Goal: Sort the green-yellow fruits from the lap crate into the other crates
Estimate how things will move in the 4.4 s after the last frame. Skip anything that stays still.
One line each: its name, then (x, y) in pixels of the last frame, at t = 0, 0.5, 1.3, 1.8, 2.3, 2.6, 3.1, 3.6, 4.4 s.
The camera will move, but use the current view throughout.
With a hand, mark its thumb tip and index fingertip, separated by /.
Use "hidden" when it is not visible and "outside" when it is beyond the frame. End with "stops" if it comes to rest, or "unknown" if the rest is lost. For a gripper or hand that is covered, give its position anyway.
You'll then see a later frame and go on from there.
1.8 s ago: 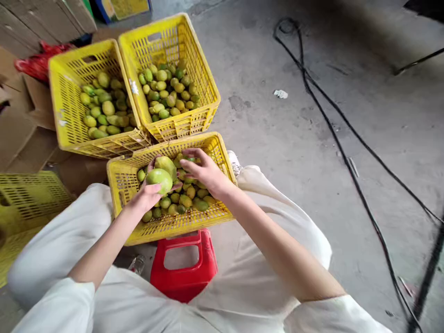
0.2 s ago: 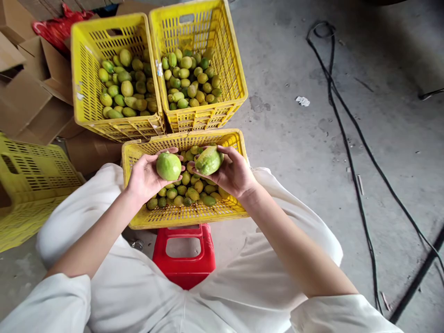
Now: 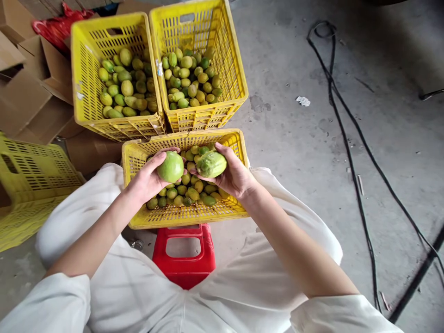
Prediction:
round green fruit: (170, 166) (167, 165) (161, 164) (169, 165) (170, 165) (166, 165) (169, 158) (161, 159) (169, 162)
left hand: (168, 152)/(175, 151) (169, 155)/(171, 151) (165, 151)/(166, 151) (174, 156)/(173, 153) (165, 156)/(174, 150) (170, 154)/(174, 153) (159, 150)/(167, 146) (158, 146)/(164, 146) (161, 150)/(172, 148)
right hand: (210, 142)/(203, 149) (212, 142)/(203, 147) (209, 154)/(207, 149) (211, 151)/(209, 144) (206, 159)/(199, 154) (213, 151)/(201, 153) (220, 149)/(203, 144) (224, 139)/(205, 147) (218, 149)/(203, 145)

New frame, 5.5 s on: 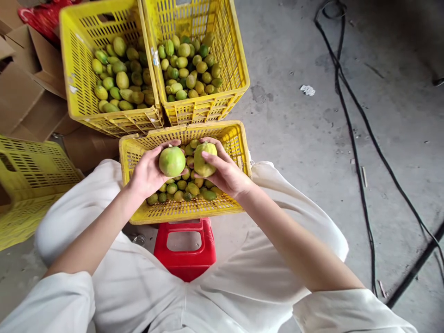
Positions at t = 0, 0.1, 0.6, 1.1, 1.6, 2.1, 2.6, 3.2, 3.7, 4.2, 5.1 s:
round green fruit: (172, 161) (173, 160) (173, 164) (163, 160) (163, 151) (168, 153) (159, 154) (171, 159) (170, 159) (170, 155) (165, 158)
large ridged green-yellow fruit: (205, 159) (204, 156) (206, 160) (212, 159) (216, 151) (209, 152) (215, 155) (213, 155) (218, 151) (204, 161) (214, 145)
left hand: (168, 148)/(174, 146) (169, 150)/(172, 144) (183, 161)/(177, 151) (167, 152)/(168, 147) (155, 136)/(161, 138) (160, 138)/(165, 139) (151, 135)/(162, 139) (171, 145)/(173, 146) (167, 142)/(175, 144) (161, 146)/(169, 143) (162, 143)/(166, 146)
right hand: (200, 154)/(203, 142) (204, 154)/(205, 138) (208, 147)/(202, 143) (206, 155)/(204, 144) (219, 136)/(204, 144) (215, 145)/(206, 136) (214, 139)/(207, 139) (206, 147)/(209, 138) (215, 141)/(213, 133) (198, 160)/(202, 146) (218, 133)/(209, 133)

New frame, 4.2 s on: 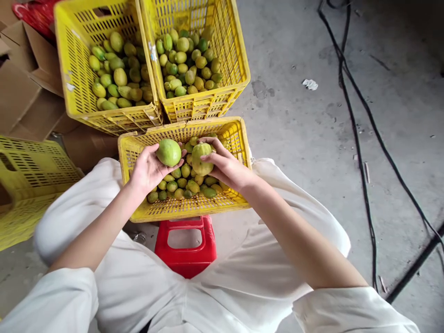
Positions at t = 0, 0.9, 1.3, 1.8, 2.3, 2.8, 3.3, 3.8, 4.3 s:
round green fruit: (169, 153) (164, 156) (165, 153) (160, 156) (165, 151) (167, 148) (163, 152) (160, 157) (161, 155)
large ridged green-yellow fruit: (203, 158) (213, 142) (212, 146) (212, 149) (209, 146) (211, 146) (216, 150) (218, 150) (218, 145)
left hand: (160, 143)/(167, 140) (160, 141)/(164, 143) (154, 142)/(166, 139) (161, 143)/(166, 143) (153, 137)/(163, 139) (154, 141)/(165, 135) (156, 140)/(164, 137) (159, 141)/(164, 145) (154, 136)/(164, 143)
right hand: (197, 157)/(200, 143) (217, 130)/(208, 129) (219, 125)/(202, 134) (210, 136)/(201, 131) (216, 130)/(205, 130) (223, 127)/(209, 128) (219, 129)/(209, 131) (215, 130)/(206, 127) (224, 126)/(208, 130)

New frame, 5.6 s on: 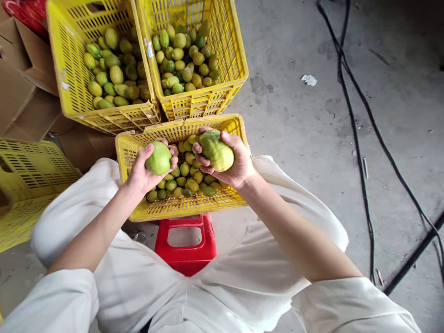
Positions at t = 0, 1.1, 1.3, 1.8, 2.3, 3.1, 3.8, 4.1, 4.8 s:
round green fruit: (157, 158) (164, 148) (160, 153) (158, 153) (166, 151) (163, 155) (169, 168) (169, 165) hidden
large ridged green-yellow fruit: (216, 150) (204, 147) (209, 150) (206, 151) (205, 146) (208, 152) (119, 58) stops
left hand: (158, 140)/(163, 143) (158, 143)/(164, 130) (165, 146)/(167, 138) (156, 137)/(162, 139) (156, 141)/(163, 127) (154, 141)/(162, 141) (163, 159)/(164, 159) (168, 154)/(169, 151) (167, 157)/(164, 155)
right hand: (216, 128)/(200, 131) (208, 134)/(195, 128) (204, 140)/(196, 135) (203, 141)/(196, 135) (210, 134)/(198, 132) (199, 144)/(196, 137) (180, 114)/(169, 106) (201, 160)/(189, 156) (206, 193)/(201, 188)

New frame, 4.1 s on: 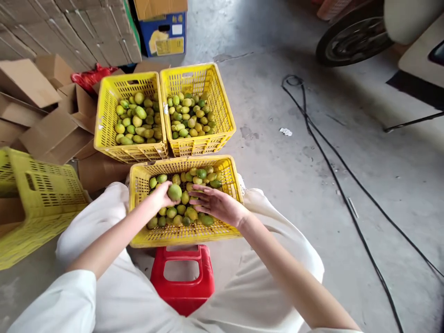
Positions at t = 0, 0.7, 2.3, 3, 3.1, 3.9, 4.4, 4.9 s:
pale yellow-green fruit: hidden hidden (183, 183) (188, 190) (188, 188) (188, 175) (181, 183) (180, 182)
right hand: (202, 190)/(192, 186) (205, 220)/(201, 215) (218, 218)/(213, 216) (215, 212)/(212, 210) (215, 210)/(213, 209) (201, 184)/(205, 175) (208, 176)/(208, 176) (210, 176)/(211, 171)

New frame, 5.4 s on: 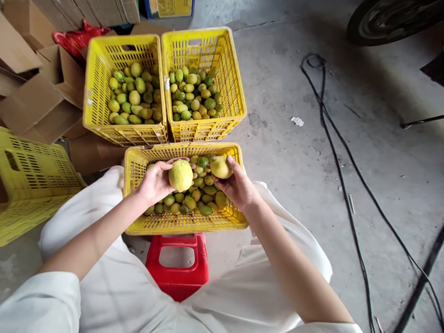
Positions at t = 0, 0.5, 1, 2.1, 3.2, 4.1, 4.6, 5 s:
pale yellow-green fruit: (180, 176) (170, 177) (178, 169) (183, 172) (180, 169) (175, 171) (182, 170) (187, 177)
small yellow fruit: (221, 167) (224, 172) (219, 178) (212, 171) (213, 172) (217, 175) (212, 170) (214, 176)
left hand: (176, 163)/(186, 161) (171, 155)/(176, 163) (179, 159)/(185, 158) (181, 163)/(188, 161) (174, 160)/(183, 156) (178, 156)/(185, 158) (182, 163)/(183, 158) (185, 166)/(192, 162)
right hand: (223, 155)/(217, 161) (222, 161)/(216, 162) (214, 171)/(214, 167) (211, 173)/(209, 158) (218, 165)/(211, 160) (214, 169)/(214, 163) (217, 167)/(213, 159) (216, 165)/(212, 163)

